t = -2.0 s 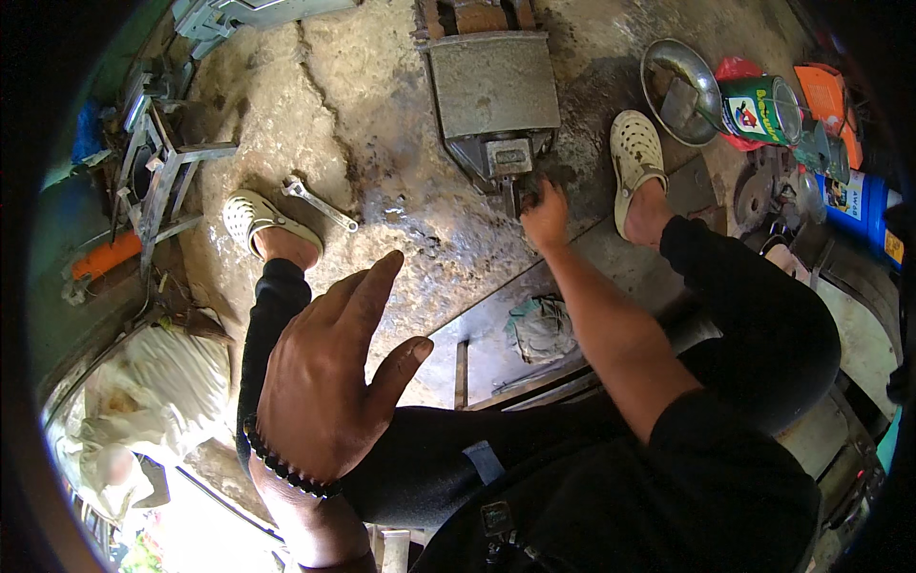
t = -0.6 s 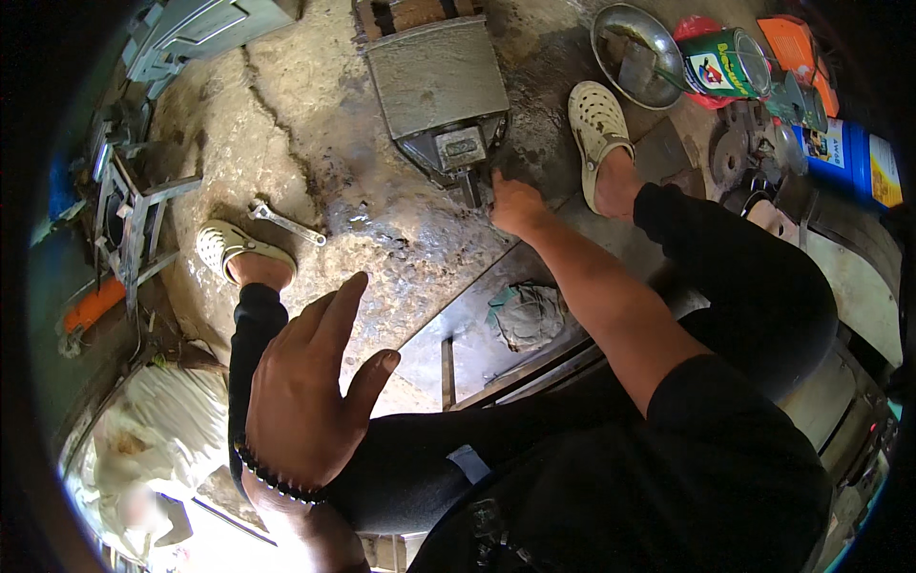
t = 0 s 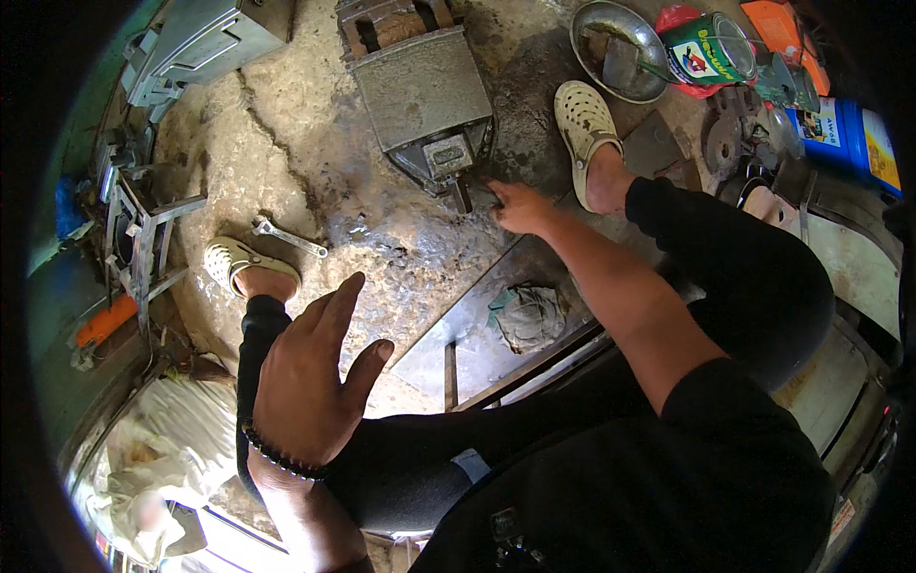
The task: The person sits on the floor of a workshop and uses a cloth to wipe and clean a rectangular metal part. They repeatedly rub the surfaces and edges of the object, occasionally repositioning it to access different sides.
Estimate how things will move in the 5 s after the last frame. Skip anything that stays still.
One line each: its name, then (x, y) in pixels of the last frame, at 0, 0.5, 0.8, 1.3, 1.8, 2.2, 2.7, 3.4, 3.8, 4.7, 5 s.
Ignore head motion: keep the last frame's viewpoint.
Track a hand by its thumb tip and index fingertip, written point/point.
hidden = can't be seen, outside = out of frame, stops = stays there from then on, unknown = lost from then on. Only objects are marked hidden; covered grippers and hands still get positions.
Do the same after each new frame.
dark gray cleaning cloth: (491, 202) (482, 220) (500, 222) (479, 190) (488, 199) (488, 172) (484, 190) (485, 201) (471, 211) (484, 198) (480, 194)
left hand: (382, 342)/(357, 278) (390, 343)/(368, 276) (389, 344)/(367, 277) (392, 347)/(370, 279) (397, 353)/(379, 282) (396, 352)/(377, 284) (397, 359)/(376, 292) (398, 357)/(380, 286) (401, 352)/(385, 283) (410, 350)/(392, 282) (404, 354)/(382, 288)
right hand: (489, 213)/(485, 182) (491, 233)/(474, 201) (504, 224)/(501, 202) (476, 204)/(491, 160) (498, 217)/(487, 182) (494, 189)/(498, 148) (491, 213)/(490, 162) (503, 220)/(483, 185) (480, 214)/(468, 180) (486, 223)/(475, 182) (488, 227)/(479, 198)

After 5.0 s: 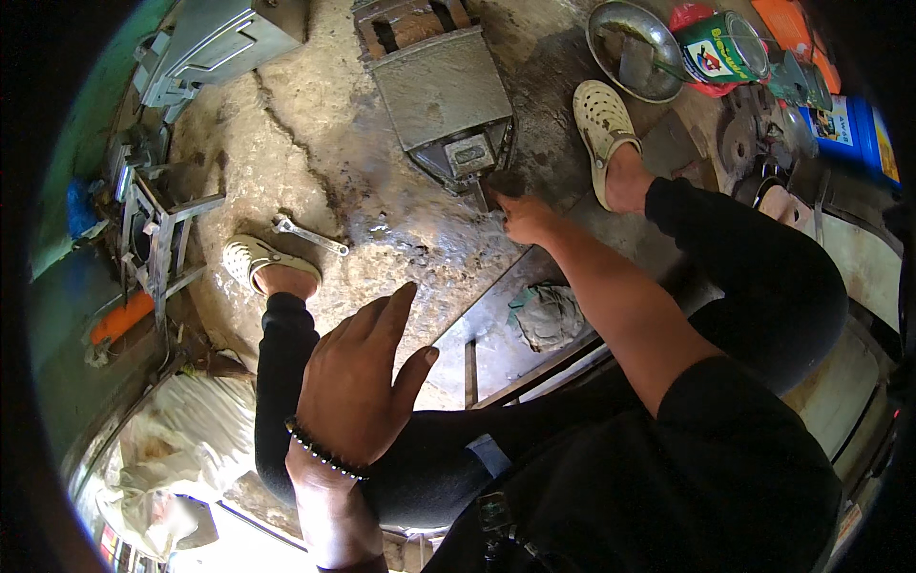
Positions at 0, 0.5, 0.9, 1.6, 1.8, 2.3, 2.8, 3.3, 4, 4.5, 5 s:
dark gray cleaning cloth: (499, 193) (535, 192) (521, 93) (477, 50) (483, 62) (510, 94) (523, 55) (511, 18) (494, 151) (444, 156) (450, 143)
left hand: (430, 350)/(409, 285) (424, 363)/(396, 292) (412, 317)/(385, 261) (420, 272)/(401, 222) (425, 271)/(406, 220) (460, 286)/(431, 215) (474, 275)/(445, 204) (457, 246)/(429, 188) (440, 193)/(364, 116) (413, 188)/(383, 164) (407, 195)/(381, 173)
right hand: (508, 226)/(499, 197) (540, 200)/(534, 192) (522, 96)/(529, 92) (490, 65)/(475, 39) (501, 73)/(478, 53) (531, 112)/(517, 87) (536, 81)/(533, 50) (555, 47)/(518, 2) (538, 164)/(472, 134) (486, 180)/(439, 108) (504, 159)/(467, 89)

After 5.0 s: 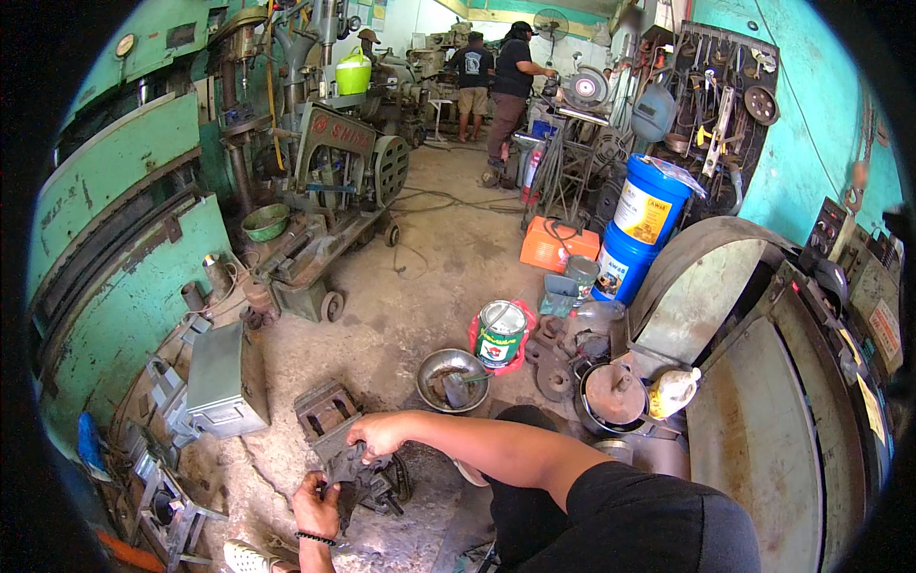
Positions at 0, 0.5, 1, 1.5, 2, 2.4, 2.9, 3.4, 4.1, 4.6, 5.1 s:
dark gray cleaning cloth: (348, 466) (342, 478) (342, 479) (334, 476) (331, 481) (340, 478) (334, 475) (363, 486) (407, 527) (400, 531) (417, 470)
left hand: (338, 489)/(325, 480) (356, 504)/(326, 476) (345, 491)/(333, 486) (327, 481)/(319, 481) (311, 477)/(304, 473) (309, 473)/(308, 471) (310, 469)/(316, 463) (334, 473)/(339, 481) (312, 475)/(309, 476) (307, 479)/(304, 478) (301, 486)/(296, 485)
right hand: (368, 466)/(348, 444) (355, 468)/(341, 456) (352, 473)/(338, 462) (349, 472)/(351, 459) (329, 470)/(329, 461) (325, 461)/(333, 460) (319, 447)/(311, 443) (339, 430)/(331, 436) (395, 497)/(389, 501) (388, 510)/(383, 517) (427, 443)/(425, 442)

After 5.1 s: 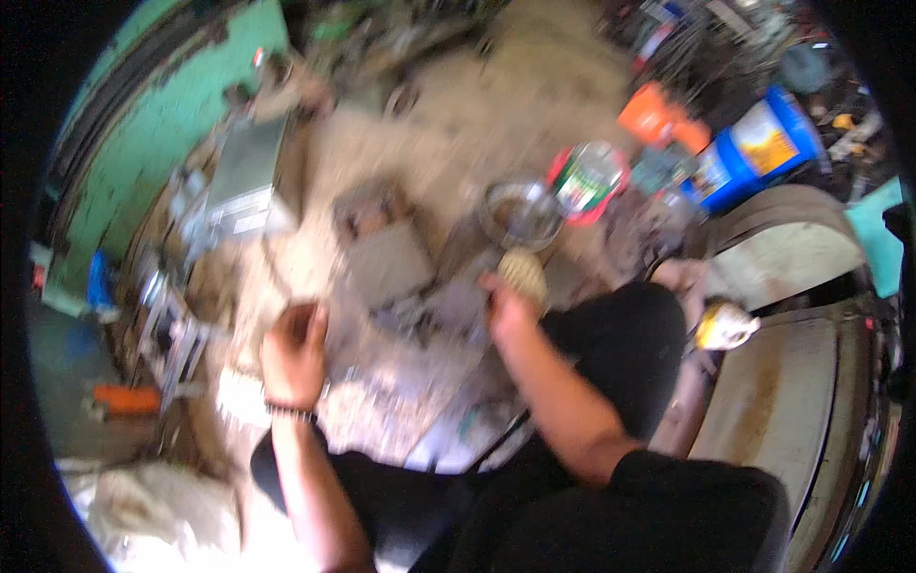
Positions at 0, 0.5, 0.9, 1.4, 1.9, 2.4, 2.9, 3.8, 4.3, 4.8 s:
dark gray cleaning cloth: (462, 305) (463, 287) (418, 228) (419, 238) (429, 236) (417, 236) (417, 230) (412, 224) (421, 234) (418, 249)
left hand: (320, 312)/(314, 308) (315, 341)/(304, 335) (329, 346)/(317, 341) (329, 335)/(320, 329) (336, 330)/(324, 326) (345, 336)/(331, 324) (339, 343)/(330, 329) (355, 337)/(340, 326) stops
right hand: (484, 276)/(481, 273) (461, 276)/(463, 268) (425, 233)/(420, 224) (428, 241)/(427, 240) (442, 235)/(433, 228) (425, 239)/(419, 238) (428, 235)/(416, 232) (416, 231)/(415, 221) (432, 241)/(421, 231) (429, 255)/(425, 253)

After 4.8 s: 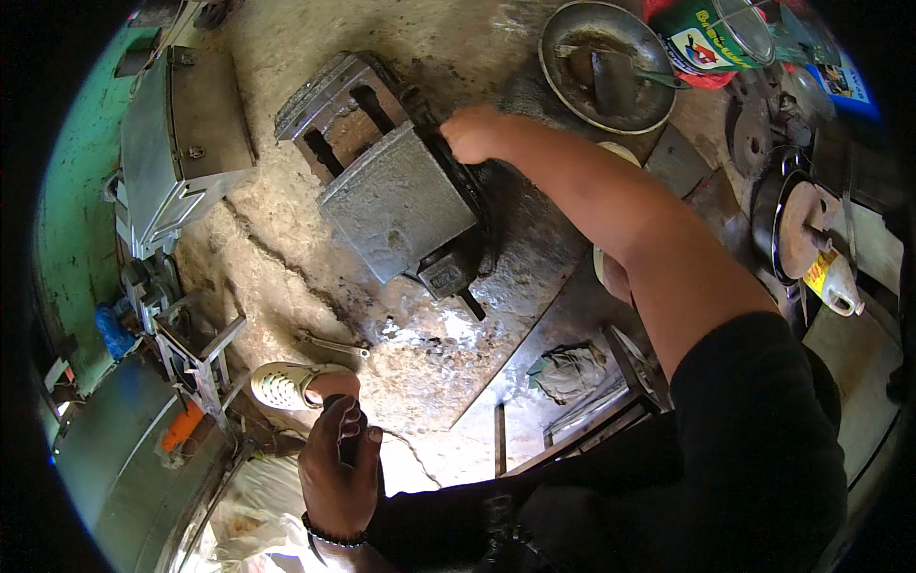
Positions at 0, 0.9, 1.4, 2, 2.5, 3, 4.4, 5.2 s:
dark gray cleaning cloth: (441, 140) (466, 167) (493, 212) (509, 235) (516, 226) (511, 284) (521, 367) (513, 365)
left hand: (374, 434)/(349, 404) (388, 450)/(364, 422) (396, 461)/(372, 431) (399, 493)/(376, 468) (398, 498)/(375, 473) (403, 500)/(379, 475) (473, 418)/(457, 384) (492, 423)/(470, 397)
right hand: (461, 150)/(454, 141) (475, 177)/(459, 155) (509, 228)/(508, 221) (517, 243)/(506, 226) (520, 235)/(507, 206) (511, 287)/(498, 256) (560, 360)/(551, 368) (524, 336)/(539, 318)

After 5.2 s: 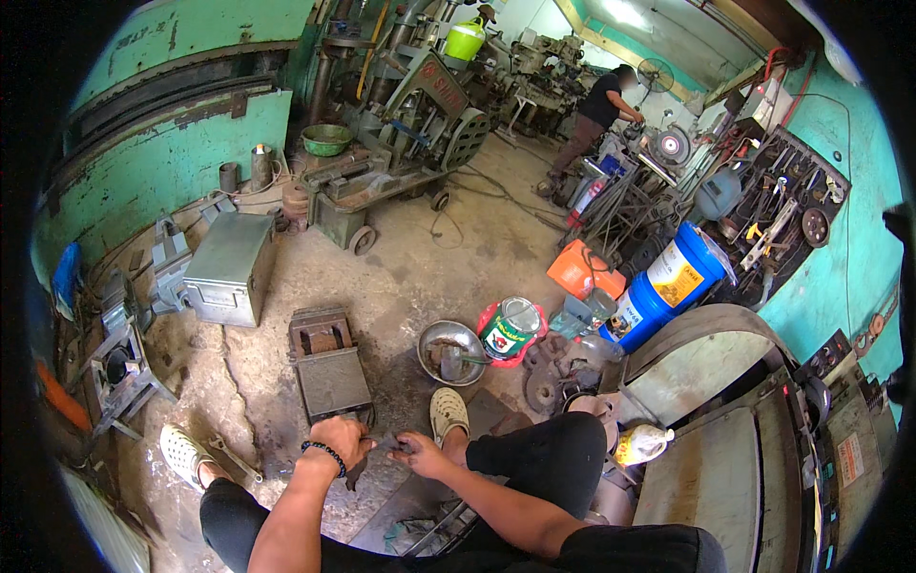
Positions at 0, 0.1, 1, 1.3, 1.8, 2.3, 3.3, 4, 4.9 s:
dark gray cleaning cloth: (384, 447) (384, 446) (388, 437) (397, 418) (370, 430) (373, 435) (369, 439) stops
left hand: (374, 444)/(362, 437) (373, 444)/(361, 436) (389, 473)/(379, 444) (383, 434)/(371, 415) (367, 430)/(352, 419) stops
right hand: (389, 453)/(399, 447) (389, 446)/(399, 443) (387, 431)/(395, 432) (398, 409)/(403, 404) (370, 419)/(375, 405) (370, 441)/(371, 422) (366, 449)/(368, 437) stops

